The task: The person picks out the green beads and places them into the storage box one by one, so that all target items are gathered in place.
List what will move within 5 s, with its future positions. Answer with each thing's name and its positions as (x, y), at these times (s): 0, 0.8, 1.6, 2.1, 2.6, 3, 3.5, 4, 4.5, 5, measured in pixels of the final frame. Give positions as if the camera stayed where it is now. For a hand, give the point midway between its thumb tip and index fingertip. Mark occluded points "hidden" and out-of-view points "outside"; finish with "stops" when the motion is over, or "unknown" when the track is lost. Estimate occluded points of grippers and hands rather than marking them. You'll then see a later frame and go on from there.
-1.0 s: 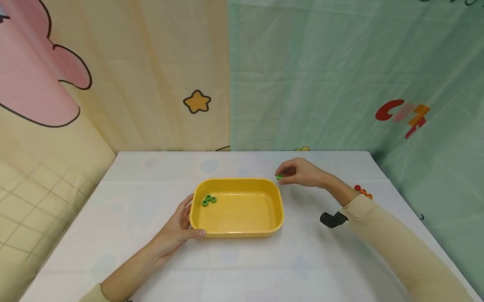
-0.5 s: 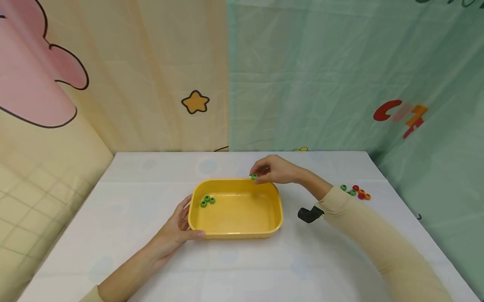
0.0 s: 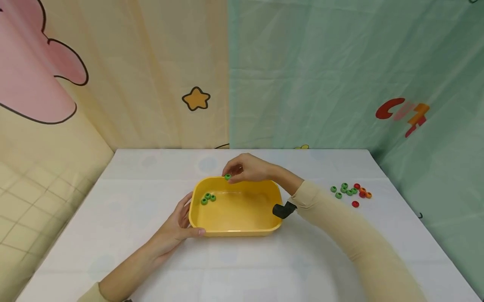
green bead: (228, 177) (222, 193) stops
right hand: (224, 180) (229, 182) (261, 178) (277, 177) (298, 176) (321, 175) (341, 177) (352, 189) (352, 193) (350, 183)

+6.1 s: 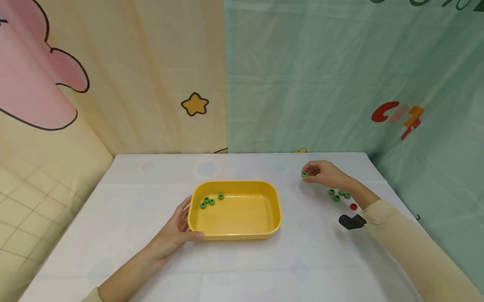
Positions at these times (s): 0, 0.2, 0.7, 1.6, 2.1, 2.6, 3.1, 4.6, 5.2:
green bead: (304, 174) (295, 174) (272, 176) (232, 176) (210, 186) (211, 229) stops
right hand: (302, 178) (294, 177) (270, 181) (230, 181) (210, 181) (224, 180) (245, 182) (300, 181) (319, 182)

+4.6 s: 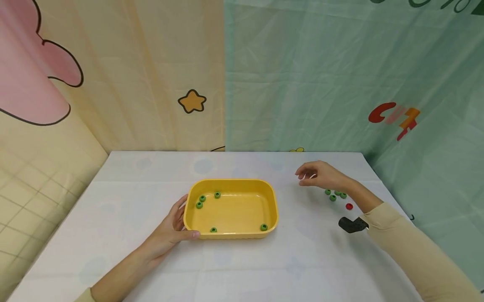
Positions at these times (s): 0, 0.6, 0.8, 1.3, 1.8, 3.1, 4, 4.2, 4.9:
green bead: (343, 195) (343, 195) (343, 195) (343, 195) (343, 194) (334, 184) (302, 180) (294, 180) (270, 177)
right hand: (297, 180) (316, 182) (324, 182) (338, 187) (343, 193) (333, 186) (301, 182) (293, 182) (268, 179)

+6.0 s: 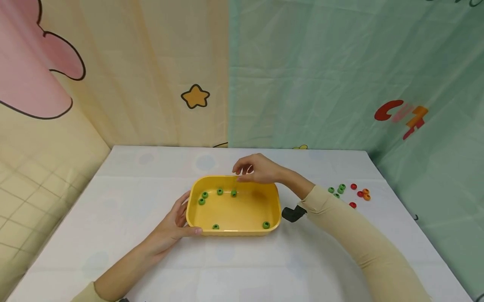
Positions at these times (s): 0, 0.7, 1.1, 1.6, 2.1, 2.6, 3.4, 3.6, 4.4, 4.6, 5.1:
green bead: (342, 186) (342, 186) (342, 186) (342, 186) (342, 186) (342, 186) (342, 187) (343, 187) (332, 172) (327, 171) (313, 173)
right hand: (234, 178) (252, 177) (266, 176) (289, 173) (315, 172) (338, 176) (341, 188) (341, 187) (329, 173) (324, 173) (310, 175)

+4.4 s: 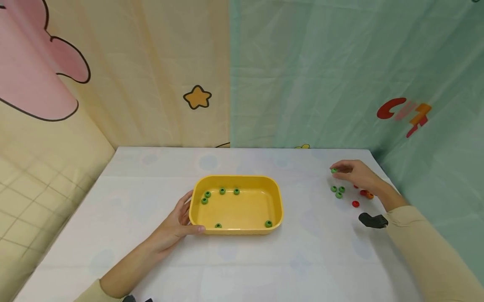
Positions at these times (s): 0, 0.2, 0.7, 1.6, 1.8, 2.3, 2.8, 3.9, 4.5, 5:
green bead: (334, 170) (328, 169) (315, 171) (279, 176) (270, 175) (245, 175) (240, 227) stops
right hand: (331, 172) (326, 172) (312, 174) (276, 180) (266, 180) (242, 179) (218, 186) (260, 178) (296, 172) (326, 171)

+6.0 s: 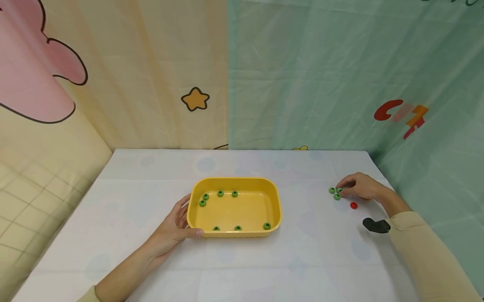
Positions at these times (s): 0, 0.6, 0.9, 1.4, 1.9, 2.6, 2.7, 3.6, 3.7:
green bead: (339, 190) (336, 181) (330, 179) (319, 179) (302, 179) (276, 180) (273, 180) (233, 182) (230, 183)
right hand: (338, 193) (333, 184) (328, 182) (317, 181) (300, 181) (274, 184) (271, 184) (232, 186) (229, 187)

